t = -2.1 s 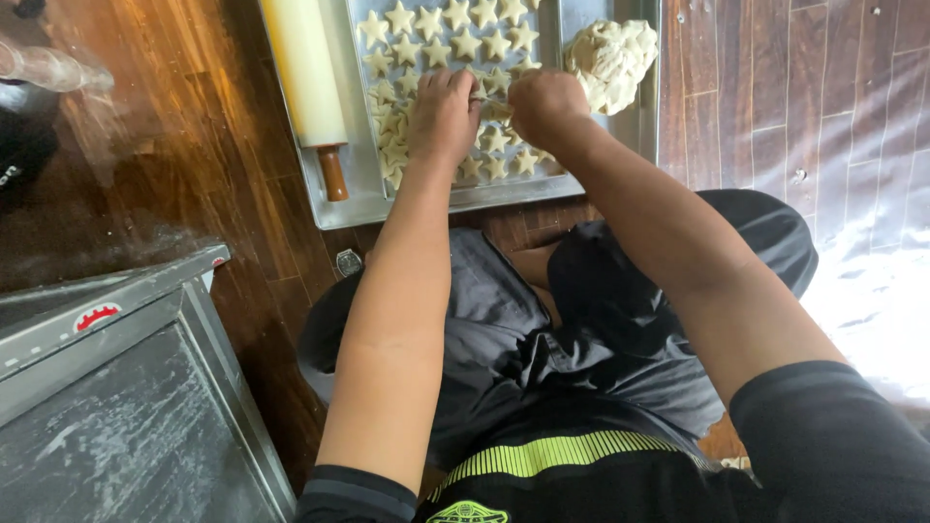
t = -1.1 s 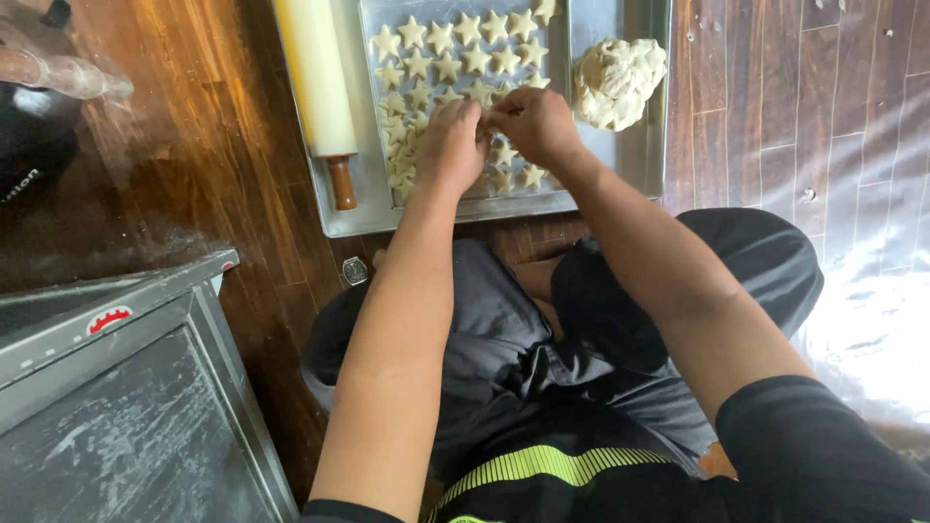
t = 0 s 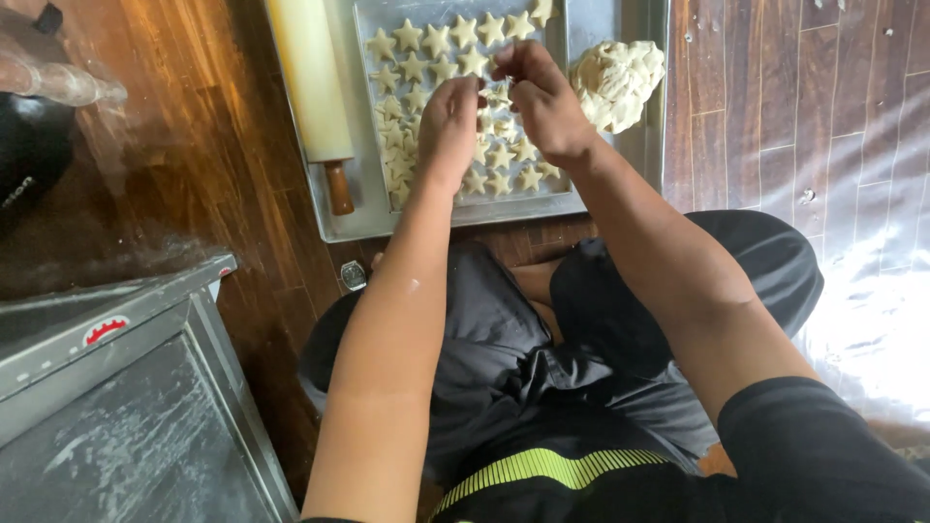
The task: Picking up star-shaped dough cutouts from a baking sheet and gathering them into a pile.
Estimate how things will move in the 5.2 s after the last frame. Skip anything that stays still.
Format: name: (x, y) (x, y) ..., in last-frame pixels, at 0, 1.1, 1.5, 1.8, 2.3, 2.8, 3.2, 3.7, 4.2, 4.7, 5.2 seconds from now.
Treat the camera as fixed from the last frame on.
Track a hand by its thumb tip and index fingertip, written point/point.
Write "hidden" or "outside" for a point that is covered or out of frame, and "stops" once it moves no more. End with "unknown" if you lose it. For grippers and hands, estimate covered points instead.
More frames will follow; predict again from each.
scrap of trimmed dough: hidden hidden hidden hidden hidden hidden hidden (484, 116) (484, 106) (483, 110) (498, 96)
left hand: (471, 84)/(482, 87) (458, 108)/(463, 74) (461, 114)/(466, 80) (460, 112)/(464, 84) (462, 114)/(469, 83) (459, 107)/(464, 108) (464, 101)/(470, 70) (470, 100)/(467, 87) (468, 100)/(473, 95) stops
right hand: (521, 97)/(496, 63) (488, 110)/(486, 83) (490, 109)/(484, 80) (495, 107)/(491, 78) (487, 110)/(483, 93) (482, 102)/(489, 106) (504, 130)/(509, 110) (500, 110)/(496, 104) (497, 83)/(491, 89) (501, 120)/(487, 99) (517, 79)/(496, 73)

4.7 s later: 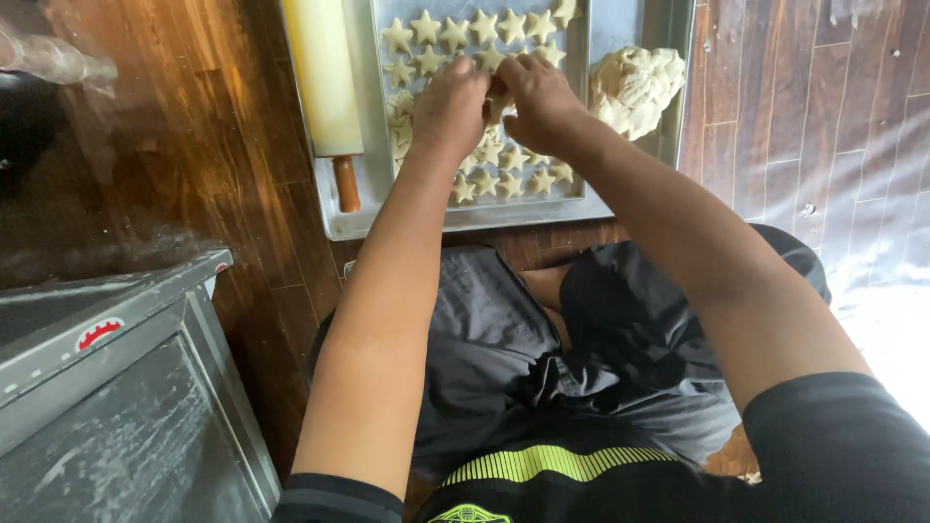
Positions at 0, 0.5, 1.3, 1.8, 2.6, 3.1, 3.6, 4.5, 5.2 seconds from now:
scrap of trimmed dough: (497, 105) (515, 91) (506, 37) (502, 21) hidden hidden hidden hidden hidden
left hand: (481, 100)/(479, 94) (477, 95)/(481, 89) (481, 97)/(478, 84) (487, 98)/(475, 93) (450, 73)/(449, 70) (476, 102)/(473, 93) (480, 101)/(478, 92) (424, 69)/(441, 76) (378, 177)/(392, 156)
right hand: (515, 116)/(503, 94) (536, 76)/(514, 68) (512, 69)/(509, 41) (505, 37)/(499, 30) (593, 91)/(630, 38) (522, 77)/(524, 89) (513, 75)/(515, 82) (633, 96)/(634, 92) (653, 96)/(651, 105)

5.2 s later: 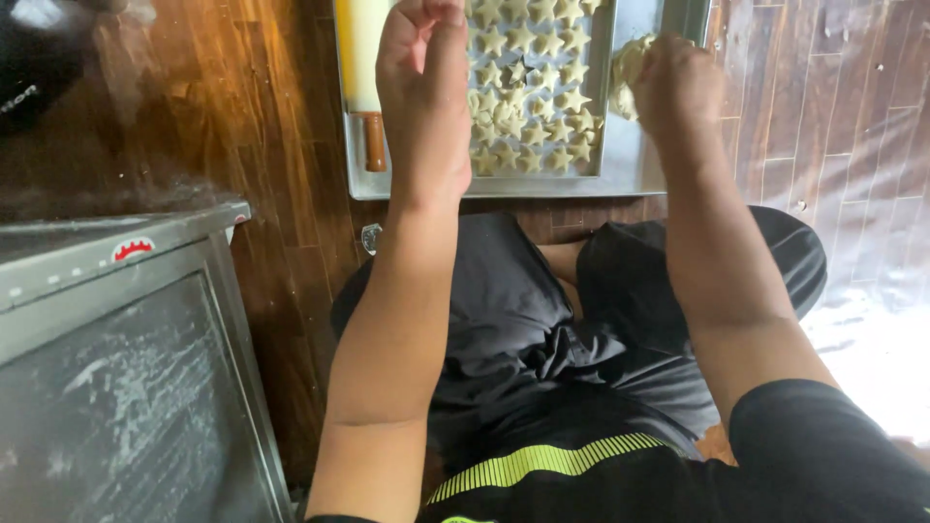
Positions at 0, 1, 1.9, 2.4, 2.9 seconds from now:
metal star-shaped cookie cutter: (519, 71) (519, 71) (514, 56) (519, 35) (676, 135)
left hand: (451, 25)/(464, 13) (410, 8)/outside (405, 16)/(406, 2) (419, 7)/outside (503, 23)/(499, 9)
right hand: (666, 67)/(664, 76) (530, 79)/(507, 60) (532, 69)/(512, 48) (533, 51)/(523, 19) (697, 137)/(680, 116)

